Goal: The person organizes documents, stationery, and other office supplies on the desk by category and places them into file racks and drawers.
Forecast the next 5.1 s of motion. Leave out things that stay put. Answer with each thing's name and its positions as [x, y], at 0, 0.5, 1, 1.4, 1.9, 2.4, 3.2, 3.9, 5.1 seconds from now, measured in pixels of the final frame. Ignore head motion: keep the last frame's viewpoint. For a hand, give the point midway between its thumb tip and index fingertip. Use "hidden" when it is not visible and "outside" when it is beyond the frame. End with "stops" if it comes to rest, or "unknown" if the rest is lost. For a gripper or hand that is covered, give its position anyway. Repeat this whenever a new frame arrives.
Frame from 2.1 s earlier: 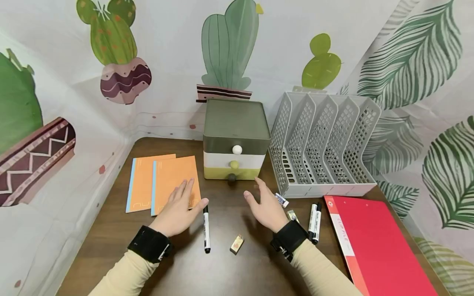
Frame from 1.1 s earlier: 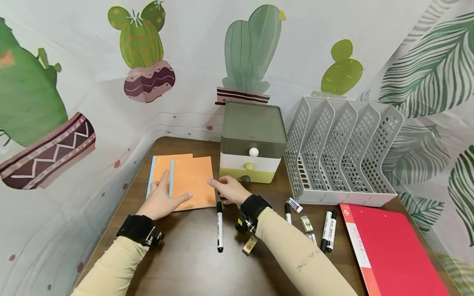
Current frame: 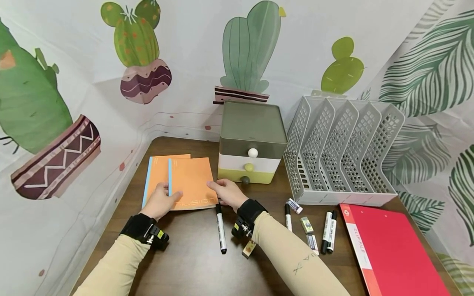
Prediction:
orange notebook with blue spine: [193, 183] [187, 181] [185, 175] [194, 177] [193, 181] [215, 182] [237, 190] [241, 194] [336, 160]
white marker with black cap: [221, 229] [219, 228] [232, 224] [235, 219] [240, 213] [244, 206] stops
left hand: [171, 188] [166, 187] [162, 184] [170, 186] [173, 189] [196, 177] [220, 184] [223, 185] [275, 179]
right hand: [209, 181] [209, 182] [211, 176] [210, 173] [207, 174] [229, 174] [245, 184] [245, 189] [333, 164]

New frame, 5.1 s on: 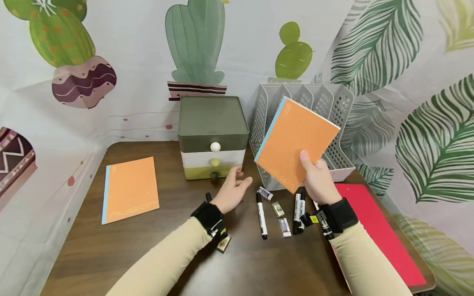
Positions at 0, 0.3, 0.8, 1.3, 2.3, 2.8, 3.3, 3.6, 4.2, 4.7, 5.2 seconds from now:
orange notebook with blue spine: [295, 144] [302, 136] [289, 126] [275, 119] [271, 138] [269, 132] stops
left hand: [242, 171] [259, 167] [263, 162] stops
right hand: [293, 148] [297, 144] [287, 137] [274, 128] [269, 143] [268, 134] stops

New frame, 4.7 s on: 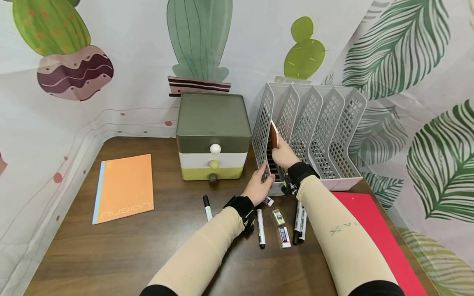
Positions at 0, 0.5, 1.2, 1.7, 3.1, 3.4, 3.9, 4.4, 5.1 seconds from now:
orange notebook with blue spine: [124, 188] [124, 188] [124, 188] [124, 188] [127, 186] [128, 184] [128, 184] [129, 183] [119, 157]
right hand: [271, 137] [269, 136] [275, 132] [272, 138] [231, 172] [231, 174] [231, 175] [233, 175] [235, 172]

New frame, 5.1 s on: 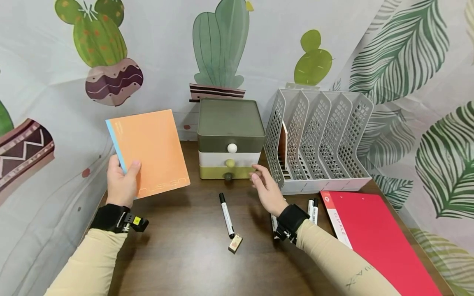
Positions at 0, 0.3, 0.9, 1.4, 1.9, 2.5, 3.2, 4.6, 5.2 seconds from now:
orange notebook with blue spine: [148, 154] [167, 154] [233, 178] [239, 180] [239, 182] [240, 181] [240, 181] [314, 154] [323, 143]
left hand: [132, 157] [151, 159] [211, 176] [217, 178] [218, 175] [217, 171] [217, 170] [259, 171] [275, 166]
right hand: [249, 170] [250, 166] [250, 162] [254, 166] [255, 169] [253, 171] [245, 176] [314, 161] [320, 149]

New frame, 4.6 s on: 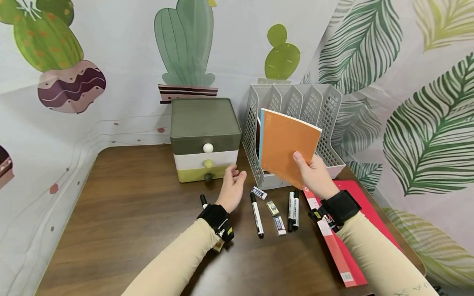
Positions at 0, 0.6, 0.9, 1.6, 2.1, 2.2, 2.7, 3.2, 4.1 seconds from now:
orange notebook with blue spine: [287, 147] [295, 135] [286, 130] [269, 120] [265, 133] [266, 134] [267, 138] stops
left hand: [237, 168] [253, 163] stops
right hand: [288, 154] [294, 142] [285, 138] [267, 128] [261, 132] [262, 134] [263, 143] stops

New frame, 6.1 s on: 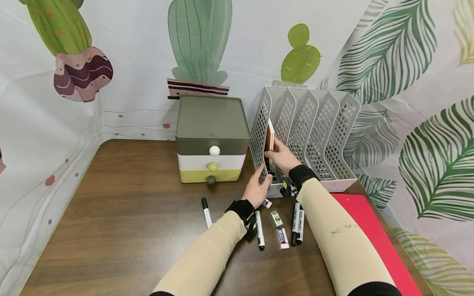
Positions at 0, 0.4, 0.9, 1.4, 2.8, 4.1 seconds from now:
left hand: [263, 169] [263, 168] [263, 168] [252, 171] [208, 183] [210, 184]
right hand: [264, 142] [264, 142] [273, 143] [278, 149] [283, 179] [365, 227]

